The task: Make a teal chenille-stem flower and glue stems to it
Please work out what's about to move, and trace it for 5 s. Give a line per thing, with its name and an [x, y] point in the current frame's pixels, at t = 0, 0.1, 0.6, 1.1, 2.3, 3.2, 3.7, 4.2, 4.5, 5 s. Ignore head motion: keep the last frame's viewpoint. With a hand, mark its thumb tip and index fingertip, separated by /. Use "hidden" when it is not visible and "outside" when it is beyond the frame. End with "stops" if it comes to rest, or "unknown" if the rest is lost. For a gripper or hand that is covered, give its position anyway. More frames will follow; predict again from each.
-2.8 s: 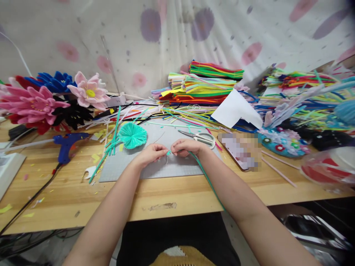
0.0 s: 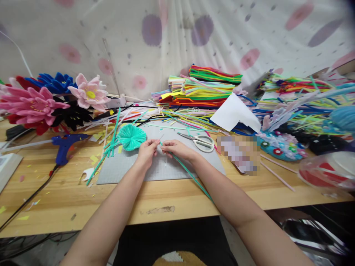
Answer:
long teal chenille stem: [189, 172] [185, 175] [185, 170] [192, 165] [186, 163] stops
left hand: [163, 140]/[158, 144] [159, 138]/[156, 143] [158, 135]/[157, 143] [160, 138]/[160, 142] [152, 134]/[154, 134] [134, 117]/[133, 116] [125, 123]/[130, 129] [137, 119]/[138, 119] [138, 120]/[138, 121] [137, 120]/[136, 117]
right hand: [162, 149]/[164, 153] [158, 149]/[160, 154] [159, 148]/[162, 153] [165, 143]/[167, 149] [177, 130]/[175, 127] [178, 133]/[177, 133] [178, 132]/[177, 132] [180, 130]/[177, 129] [179, 132]/[176, 132] [179, 132]/[176, 133]

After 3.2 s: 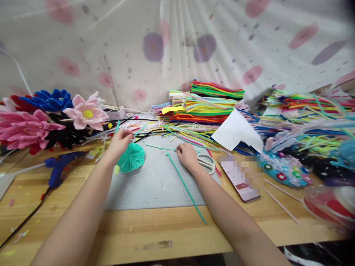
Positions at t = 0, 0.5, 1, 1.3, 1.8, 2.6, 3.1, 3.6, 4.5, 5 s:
teal chenille flower: [132, 157] [132, 157] [132, 157] [132, 157] [132, 157] [134, 159] [127, 148] [116, 142] [113, 143] [134, 144]
left hand: [133, 136]/[132, 134] [124, 142]/[129, 146] [136, 135]/[138, 133] [137, 135]/[138, 134] [136, 134]/[135, 130] [120, 166]/[123, 160] [121, 149]/[118, 154] [122, 152]/[122, 149] [122, 149]/[122, 149] [144, 151]/[143, 149]
right hand: [178, 150]/[177, 150] [178, 148]/[177, 148] [181, 147]/[177, 146] [179, 149]/[176, 148] [179, 149]/[176, 149] [179, 149]/[179, 148] [154, 165]/[153, 162] [153, 163]/[153, 163] [164, 150]/[162, 150] [158, 166]/[156, 167]

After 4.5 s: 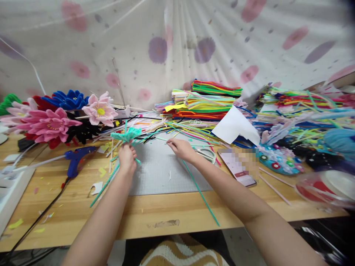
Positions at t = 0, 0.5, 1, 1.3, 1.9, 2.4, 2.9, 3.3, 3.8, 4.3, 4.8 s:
teal chenille flower: [127, 136] [143, 137] [143, 142] [165, 146] [160, 144] stops
long teal chenille stem: [199, 188] [199, 188] [199, 188] [200, 189] [199, 152] [203, 158] [226, 178] [225, 173] [224, 177] [229, 181] [217, 173]
thin white wire: hidden hidden hidden hidden hidden hidden hidden hidden [162, 178] [157, 171] [155, 157]
left hand: [132, 143]/[132, 143] [151, 145]/[150, 144] [152, 147]/[153, 149] [157, 147]/[160, 148] [175, 152]/[173, 152] [173, 148]/[168, 149] [152, 134]/[149, 144] [171, 151]/[168, 154] [170, 149]/[167, 154] [154, 140]/[154, 147] [158, 153]/[161, 157]
right hand: [169, 144]/[167, 144] [164, 158]/[162, 159] [159, 162]/[159, 165] [180, 157]/[181, 154] [173, 156]/[172, 161] [173, 158]/[171, 162] [176, 159]/[174, 165] [176, 160]/[175, 166] [172, 160]/[171, 167] [175, 159]/[175, 166] [170, 160]/[173, 165]

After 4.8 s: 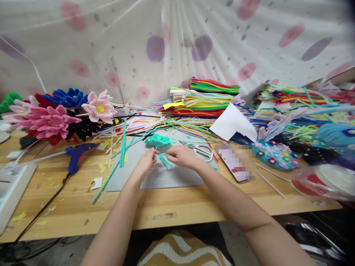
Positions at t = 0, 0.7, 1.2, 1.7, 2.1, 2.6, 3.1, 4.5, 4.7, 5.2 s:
teal chenille flower: [159, 140] [159, 140] [159, 140] [159, 140] [159, 140] [159, 140] [150, 137] stops
long teal chenille stem: [212, 166] [202, 168] [195, 169] [203, 168] stops
blue hot glue gun: [77, 155] [77, 155] [75, 155] [107, 159] [162, 146] [201, 141] [199, 135] [185, 149] stops
thin white wire: [154, 153] hidden hidden hidden hidden [162, 178] hidden [158, 154] stops
left hand: [157, 149]/[160, 153] [130, 157]/[131, 160] [82, 164]/[72, 171] [112, 167]/[104, 168] [135, 159]/[134, 159] [176, 155]/[178, 155] [155, 146]/[158, 146] [162, 151]/[162, 152] stops
right hand: [168, 156]/[171, 161] [175, 156]/[177, 150] [171, 152]/[170, 151] [112, 176]/[113, 169] [157, 152]/[155, 150] [194, 142]/[192, 143] [191, 138]/[192, 136] [179, 153]/[184, 157] [178, 153]/[182, 157] [177, 154]/[180, 157]

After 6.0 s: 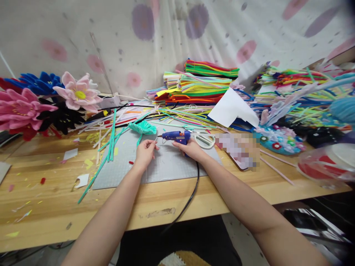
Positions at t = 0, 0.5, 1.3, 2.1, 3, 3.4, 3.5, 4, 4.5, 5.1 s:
long teal chenille stem: [202, 154] [202, 154] [202, 154] [202, 154] [202, 154] [202, 154] [202, 154] [190, 182] [194, 187] [194, 188]
blue hot glue gun: [178, 137] [178, 137] [178, 137] [200, 122] [185, 129] [184, 134] stops
thin white wire: [151, 147] [151, 149] [151, 148] [152, 144] [152, 143] [153, 142] [153, 142] [148, 165] [147, 155] [145, 158]
right hand: [172, 143]/[176, 147] [172, 143]/[176, 146] [172, 142]/[178, 147] [191, 126]/[192, 131] [180, 133]/[185, 133] [184, 142]/[191, 137] [183, 151]/[189, 147] [162, 135]/[164, 137] [164, 139]/[162, 140] [159, 144]/[157, 142]

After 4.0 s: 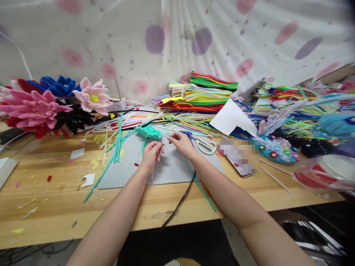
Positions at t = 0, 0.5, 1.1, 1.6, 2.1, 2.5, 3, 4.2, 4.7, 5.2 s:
long teal chenille stem: [196, 183] [201, 189] [201, 189] [199, 186] [196, 181] [196, 180] [196, 180] [197, 181] [196, 180] [196, 178]
thin white wire: [154, 167] [153, 157] [151, 160] [150, 161] [150, 160] [150, 161] [158, 151] [159, 150] [158, 150] [161, 151]
left hand: [163, 143]/[164, 145] [165, 144]/[164, 145] [163, 144]/[160, 146] [161, 144]/[160, 147] [162, 145]/[162, 145] [159, 144]/[160, 148] [164, 146]/[162, 149] [163, 148]/[164, 153] [161, 146]/[163, 152] [163, 152]/[165, 154]
right hand: [168, 139]/[169, 141] [169, 143]/[167, 143] [164, 147]/[162, 145] [167, 143]/[166, 144] [170, 140]/[168, 142] [168, 141]/[167, 143] [168, 141]/[167, 143] [168, 142]/[167, 143] [168, 144]/[167, 145] [167, 144]/[165, 146]

